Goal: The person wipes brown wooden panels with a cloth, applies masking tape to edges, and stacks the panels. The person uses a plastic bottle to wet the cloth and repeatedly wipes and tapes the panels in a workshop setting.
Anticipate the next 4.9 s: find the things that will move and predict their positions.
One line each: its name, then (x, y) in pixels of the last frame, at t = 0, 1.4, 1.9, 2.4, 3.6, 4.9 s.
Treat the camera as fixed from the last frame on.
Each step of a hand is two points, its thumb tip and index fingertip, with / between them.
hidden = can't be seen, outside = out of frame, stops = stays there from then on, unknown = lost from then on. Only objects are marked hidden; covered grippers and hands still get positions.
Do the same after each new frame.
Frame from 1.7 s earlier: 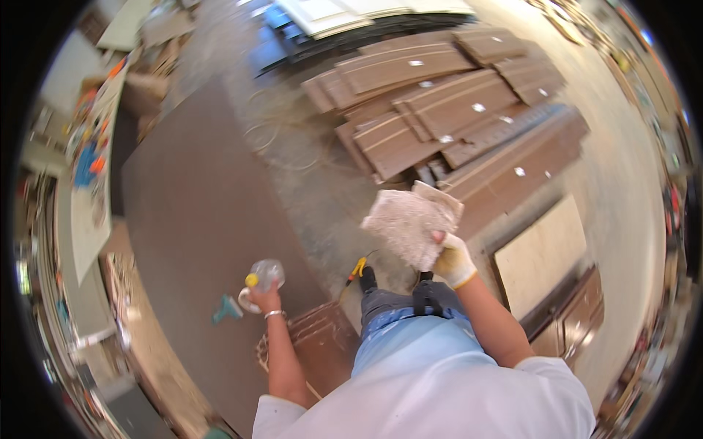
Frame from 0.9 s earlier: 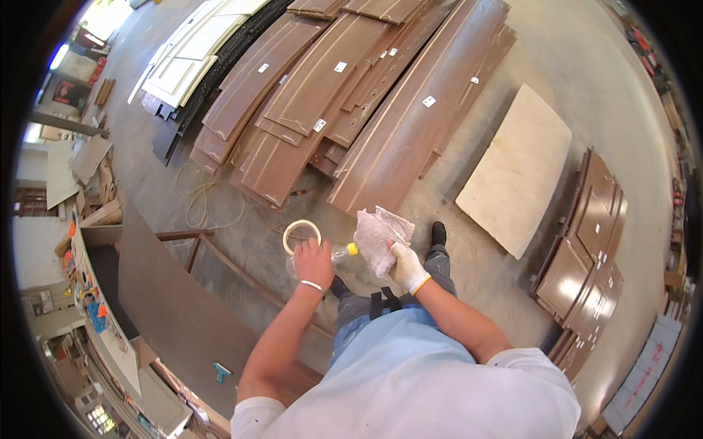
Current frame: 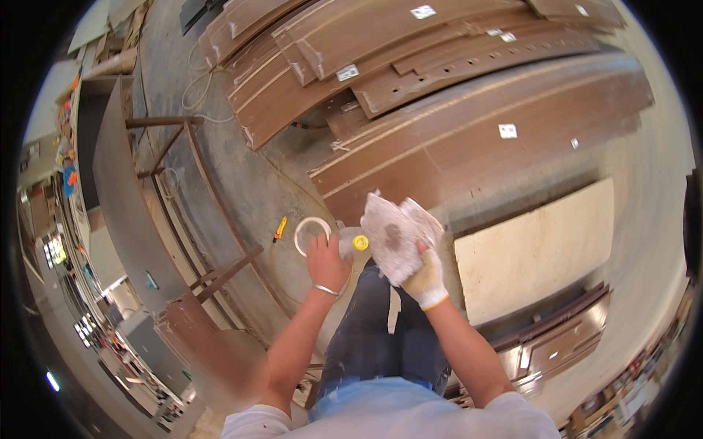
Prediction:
pinkish cleaning cloth: (398, 234) (326, 213) (348, 236) (411, 201) (572, 131) (492, 85)
clear plastic bottle with yellow cap: (346, 243) (346, 293) (349, 288) (334, 243) (482, 138) (472, 153)
roll of masking tape: (312, 236) (341, 315) (343, 309) (321, 271) (434, 144) (430, 187)
left hand: (347, 254)/(339, 239) (367, 307)/(352, 310) (370, 302)/(354, 305) (346, 265)/(329, 268) (460, 168)/(450, 147) (445, 221)/(445, 205)
right hand: (423, 242)/(405, 228) (340, 216)/(331, 214) (368, 239)/(355, 234) (433, 214)/(417, 201) (559, 149)/(558, 144) (503, 104)/(494, 96)

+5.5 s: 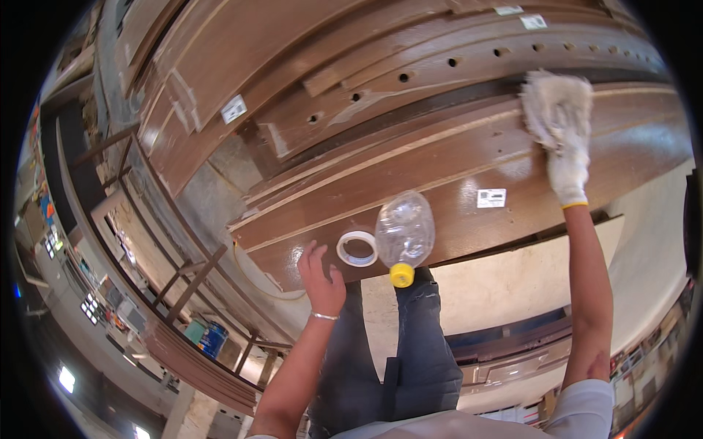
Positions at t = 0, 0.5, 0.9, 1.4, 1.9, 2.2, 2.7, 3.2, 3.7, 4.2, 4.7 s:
pinkish cleaning cloth: (555, 104) (587, 139) (332, 162) (370, 150) (599, 131) (582, 150) stops
left hand: (332, 269)/(325, 248) (312, 243)/(300, 218) (308, 257)/(294, 230) (308, 258)/(294, 229) (297, 252)/(284, 229) (266, 222)/(251, 205) (291, 208)/(274, 198) (242, 190)/(248, 190) (252, 224)/(244, 216) (247, 230)/(242, 227) (241, 234)/(235, 225)
right hand: (560, 138)/(558, 110) (579, 159)/(586, 149) (407, 175)/(378, 159) (454, 163)/(430, 151) (594, 153)/(597, 148) (570, 223)/(595, 202) (346, 254)/(325, 224) (318, 189)/(306, 163) stops

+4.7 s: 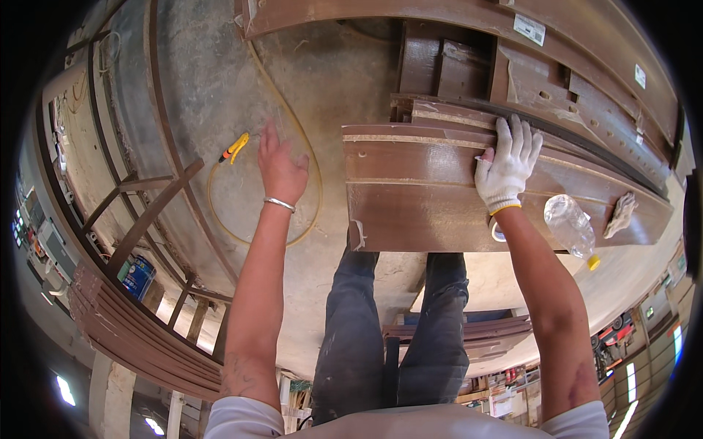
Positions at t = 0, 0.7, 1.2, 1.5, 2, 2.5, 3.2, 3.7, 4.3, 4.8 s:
roll of masking tape: (503, 225) (503, 225) (502, 220) (496, 228) (491, 271) (499, 322) outside hidden hidden hidden
scrap of old paint-stained tape: hidden hidden (315, 173) (356, 221) (346, 205) hidden hidden hidden hidden hidden
left hand: (295, 149)/(290, 133) (331, 118)/(333, 116) (319, 168)/(309, 158) (335, 215)/(338, 209) (349, 247)/(354, 220) (273, 292)/(233, 248) unknown
right hand: (489, 150)/(502, 119) (486, 152)/(500, 124) (485, 232)/(500, 222) (478, 244)/(486, 236) (479, 300)/(485, 253) (482, 345)/(499, 294) outside unknown

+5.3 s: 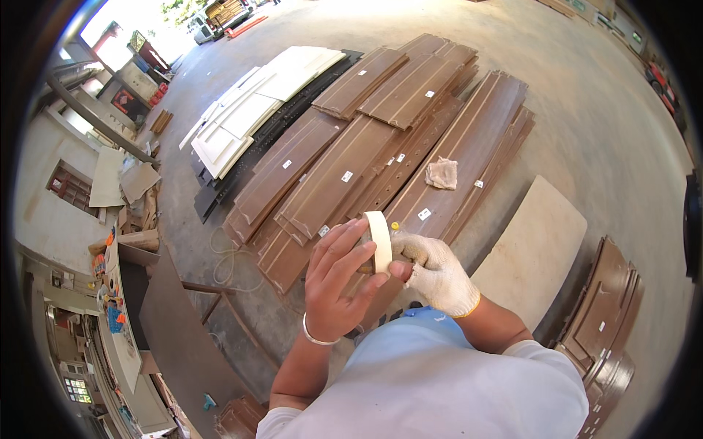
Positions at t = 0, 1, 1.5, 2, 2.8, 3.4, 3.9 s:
roll of masking tape: (377, 241) (388, 233) (390, 219) (388, 215) (375, 235) stops
left hand: (387, 275)/(371, 242) (376, 268)/(374, 260) (376, 252)/(371, 244) (370, 248)/(369, 243) (367, 267)/(368, 262) stops
right hand: (390, 270)/(372, 250) (384, 273)/(374, 252) (383, 255)/(374, 235) (382, 250)/(376, 230) (379, 267)/(375, 254) stops

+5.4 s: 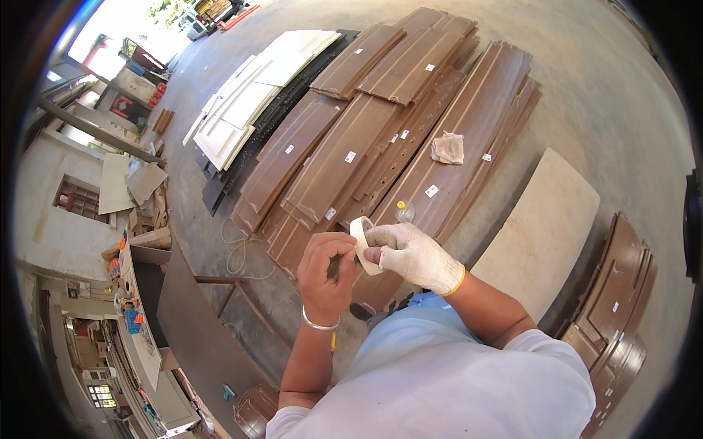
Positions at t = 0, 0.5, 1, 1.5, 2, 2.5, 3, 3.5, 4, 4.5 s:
roll of masking tape: (366, 245) (362, 242) (364, 243) (365, 247) (356, 276) (352, 305) (355, 297) (373, 274) (374, 254) (374, 254)
short strip of masking tape: hidden hidden hidden (367, 275) (347, 297) (340, 303) (347, 296) (332, 288) (345, 285) (347, 282)
left hand: (351, 250)/(348, 247) (359, 258)/(362, 259) (365, 278)/(367, 277) (361, 294)/(362, 293) (335, 303)/(333, 300) (326, 301)/(325, 301) (335, 298)/(334, 298) (325, 288)/(324, 289) (342, 287)/(341, 289) (340, 285)/(339, 286)
right hand: (370, 256)/(359, 252) (370, 242)/(358, 244) (369, 235)/(358, 239) (366, 230)/(356, 238) (359, 287)/(350, 280) (354, 303)/(356, 297) (359, 294)/(358, 290) (374, 264)/(372, 261) (371, 280)/(367, 267) (352, 280)/(357, 281)

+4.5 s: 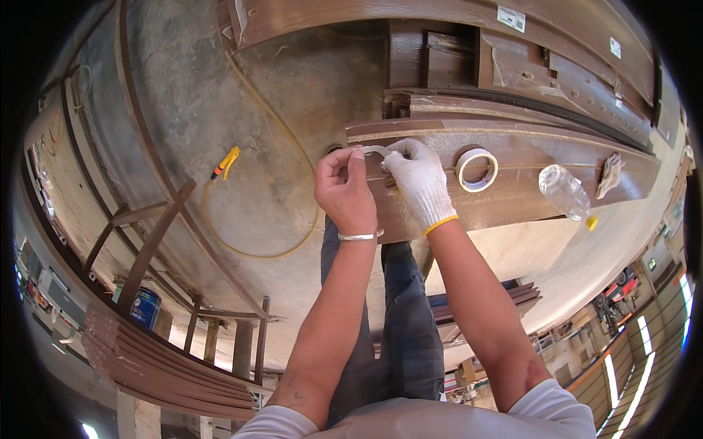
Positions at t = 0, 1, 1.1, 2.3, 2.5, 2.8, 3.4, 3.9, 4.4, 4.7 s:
short strip of masking tape: (373, 149) (375, 132) (375, 132) (373, 132) (373, 132) (368, 132) (347, 131) (353, 126) (332, 120) (311, 119)
left hand: (357, 149)/(351, 149) (356, 137)/(352, 139) (355, 136)/(351, 138) (353, 134)/(350, 138) (351, 134)/(348, 137) (347, 133)/(342, 137) (346, 128)/(334, 128) (333, 123)/(326, 124) (332, 111)/(305, 110) (348, 113)/(304, 114)
right hand: (387, 154)/(386, 156) (398, 129)/(408, 135) (399, 128)/(408, 134) (400, 127)/(415, 136) (397, 126)/(414, 135) (392, 127)/(409, 134) (384, 127)/(400, 132) (384, 125)/(394, 130) (382, 134)/(383, 132) (434, 194)/(454, 171)

